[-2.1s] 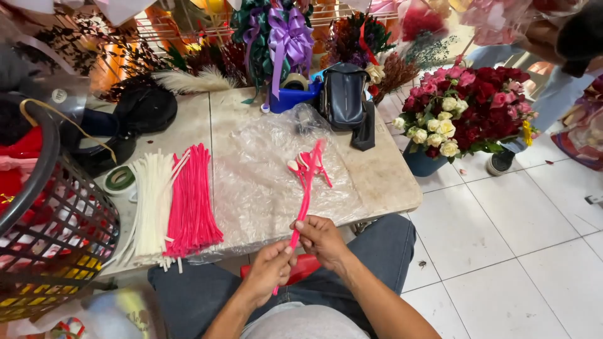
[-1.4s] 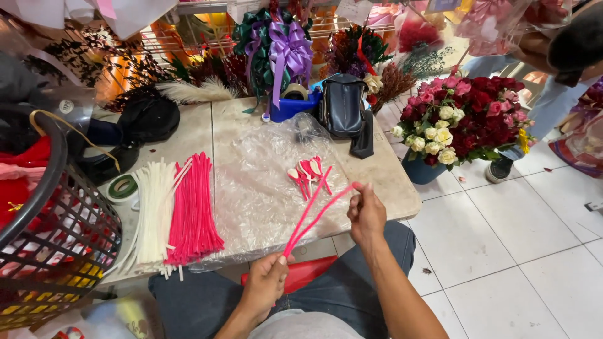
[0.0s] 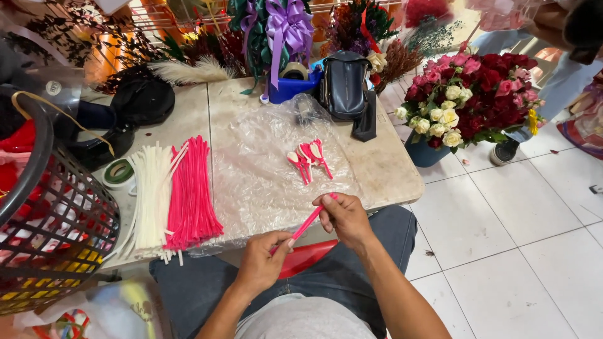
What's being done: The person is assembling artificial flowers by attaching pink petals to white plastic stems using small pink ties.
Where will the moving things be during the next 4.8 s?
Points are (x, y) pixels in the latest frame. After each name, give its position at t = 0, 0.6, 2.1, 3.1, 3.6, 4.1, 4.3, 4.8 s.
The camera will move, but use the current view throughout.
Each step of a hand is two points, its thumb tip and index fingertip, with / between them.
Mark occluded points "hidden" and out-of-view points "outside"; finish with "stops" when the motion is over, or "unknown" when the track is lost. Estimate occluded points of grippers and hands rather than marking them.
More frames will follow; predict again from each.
pink pipe cleaner: (303, 227) (290, 230) (296, 209) (293, 237) (300, 229) (299, 233) (299, 232) (297, 228)
pink pipe cleaner: (305, 225) (292, 229) (296, 209) (293, 237) (303, 229) (302, 232) (301, 232) (298, 228)
left hand: (291, 241)/(295, 239) (284, 233)/(289, 232) (291, 213)/(293, 213) (295, 207)/(293, 207) (303, 247)/(297, 244) (307, 252)/(303, 249) stops
right hand: (324, 196)/(315, 206) (341, 190)/(362, 165) (299, 211)/(293, 216) (286, 226)/(285, 234) (295, 215)/(296, 224) (300, 217)/(299, 228) (299, 218)/(298, 228) (300, 213)/(291, 218)

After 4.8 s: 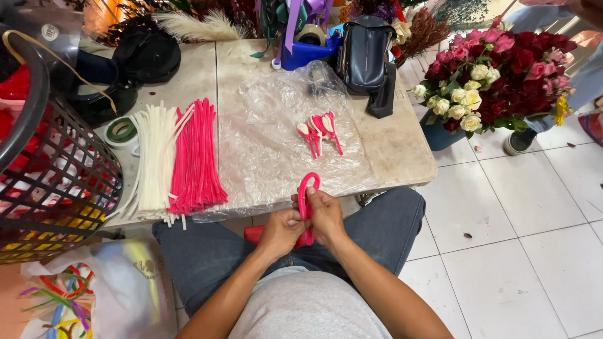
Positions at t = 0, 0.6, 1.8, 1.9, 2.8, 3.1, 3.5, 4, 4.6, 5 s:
pink pipe cleaner: (303, 202) (303, 207) (293, 206) (292, 205) (317, 227) (312, 222) (304, 216) (298, 218) (299, 217) (305, 209)
pink pipe cleaner: (304, 202) (305, 207) (293, 206) (292, 205) (319, 229) (319, 228) (312, 223) (307, 212) (320, 212) (326, 212)
left hand: (313, 223)/(312, 221) (303, 231)/(304, 230) (291, 199)/(293, 202) (290, 202)/(292, 207) (297, 202)/(293, 208) (302, 207)/(302, 208) (296, 201)/(297, 208) (291, 199)/(290, 189) (297, 197)/(295, 185) (304, 209)/(304, 210)
right hand: (308, 187)/(298, 192) (302, 199)/(298, 205) (290, 211)/(284, 194) (294, 212)/(290, 208) (303, 213)/(295, 211) (301, 218)/(306, 208) (296, 218)/(302, 215) (302, 217)/(302, 207) (297, 209)/(301, 216) (305, 198)/(306, 204)

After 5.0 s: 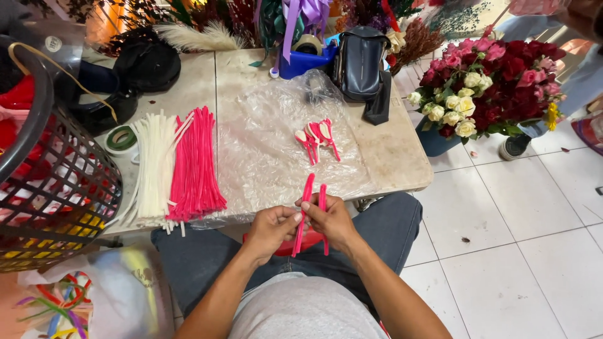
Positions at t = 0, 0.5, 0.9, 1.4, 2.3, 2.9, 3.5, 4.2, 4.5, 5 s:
pink pipe cleaner: (302, 214) (305, 198) (306, 205) (303, 219) (302, 217) (300, 225) (302, 211) (299, 201) (295, 220) (299, 223)
pink pipe cleaner: (323, 217) (324, 216) (324, 216) (331, 216) (328, 215) (317, 222) (324, 215) (316, 222) (319, 228) (321, 223)
left hand: (301, 215)/(302, 215) (296, 209)/(295, 209) (303, 215)/(305, 212) (295, 214)/(291, 220) (295, 222)/(297, 219) (295, 224)/(292, 231) (302, 214)/(307, 216) (302, 221)/(307, 222) (289, 209)/(293, 208) (293, 215)/(295, 213)
right hand: (302, 203)/(304, 209) (305, 204)/(304, 210) (306, 204)/(304, 206) (310, 222)/(304, 216) (312, 222)/(309, 218) (308, 230)/(308, 230) (305, 196)/(303, 198) (296, 209)/(295, 215) (294, 226)/(296, 233) (296, 233)/(301, 240)

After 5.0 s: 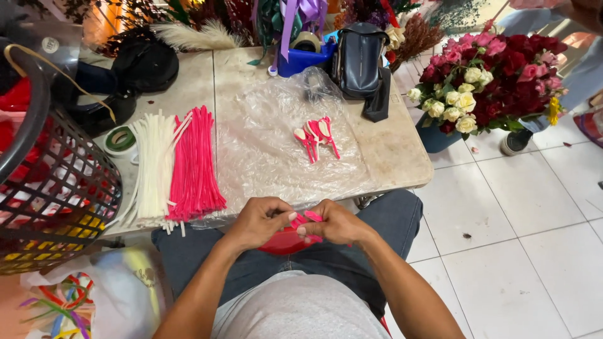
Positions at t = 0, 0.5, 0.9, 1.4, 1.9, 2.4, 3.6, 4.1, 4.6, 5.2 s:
pink pipe cleaner: (299, 222) (299, 217) (297, 219) (294, 215) (287, 205) (296, 214) (303, 228) (294, 207) (291, 199) (297, 206)
pink pipe cleaner: (320, 221) (316, 215) (310, 214) (324, 220) (329, 204) (322, 214) (324, 206) (327, 223) (320, 223) (321, 217)
left hand: (293, 214)/(295, 212) (294, 214)/(295, 215) (291, 214)/(292, 215) (284, 210)/(286, 211) (275, 202)/(277, 202) (289, 208)/(290, 204) (296, 222)/(297, 217) (291, 205)/(295, 203) (286, 199)/(291, 199) (297, 211)/(301, 211)
right hand: (296, 232)/(301, 239) (300, 224)/(305, 231) (297, 227)/(295, 211) (307, 223)/(295, 212) (321, 203)/(312, 196) (298, 208)/(295, 208) (312, 211)/(310, 211) (295, 222)/(298, 215) (291, 215)/(295, 213) (310, 185)/(306, 196)

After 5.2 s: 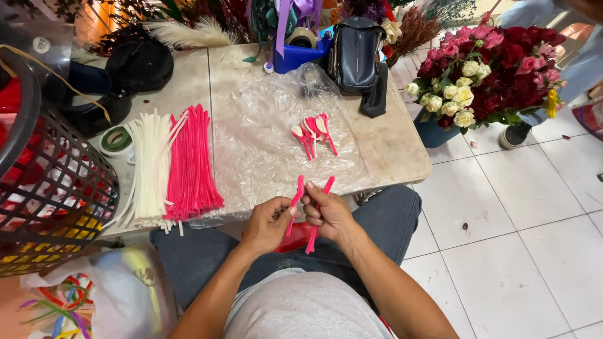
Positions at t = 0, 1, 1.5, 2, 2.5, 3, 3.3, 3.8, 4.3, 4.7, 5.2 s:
pink pipe cleaner: (295, 202) (307, 215) (280, 192) (282, 190) (280, 189) (282, 195) (290, 201) (297, 216) (302, 227) (308, 209) (308, 209)
pink pipe cleaner: (319, 214) (332, 191) (312, 225) (312, 224) (308, 226) (326, 231) (344, 227) (355, 227) (330, 218) (337, 221) (336, 216)
left hand: (295, 207)/(299, 208) (298, 231)/(304, 231) (284, 198)/(286, 195) (286, 198)/(288, 196) (286, 197)/(283, 194) (272, 178)/(268, 171) (263, 194)/(263, 187) (266, 211)/(266, 214) (304, 237)/(308, 221) (305, 216)/(306, 213) (307, 216)/(307, 212)
right hand: (308, 182)/(304, 193) (320, 177)/(317, 189) (282, 227)/(284, 220) (287, 216)/(286, 217) (282, 217)/(282, 216) (298, 224)/(299, 224) (322, 216)/(321, 217) (330, 222)/(332, 225) (321, 231)/(325, 235) (307, 212)/(308, 205) (315, 202)/(313, 200)

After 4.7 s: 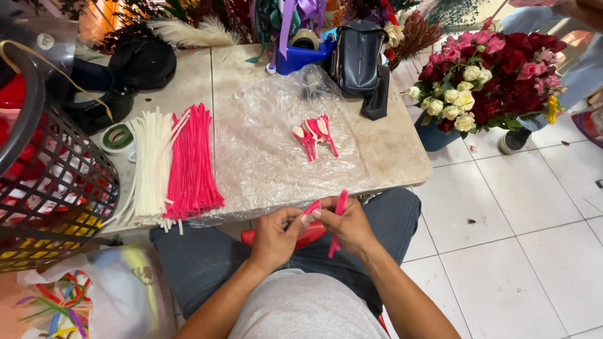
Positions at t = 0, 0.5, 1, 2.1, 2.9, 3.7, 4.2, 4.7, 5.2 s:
pink pipe cleaner: (337, 223) (337, 218) (337, 218) (349, 205) (337, 205) (349, 200) (359, 199) (348, 199) (346, 210)
left hand: (305, 217)/(307, 214) (308, 217)/(308, 214) (309, 218)/(309, 214) (299, 227)/(305, 229) (312, 221)/(315, 215) (300, 218)/(305, 237) (294, 223)/(300, 238) (314, 213)/(316, 198) (292, 217)/(296, 222)
right hand: (308, 213)/(309, 207) (315, 204)/(314, 202) (316, 200)/(315, 200) (341, 180)/(335, 181) (310, 199)/(309, 204) (330, 185)/(327, 188) (344, 178)/(341, 181) (327, 185)/(323, 193) (324, 194)/(324, 196)

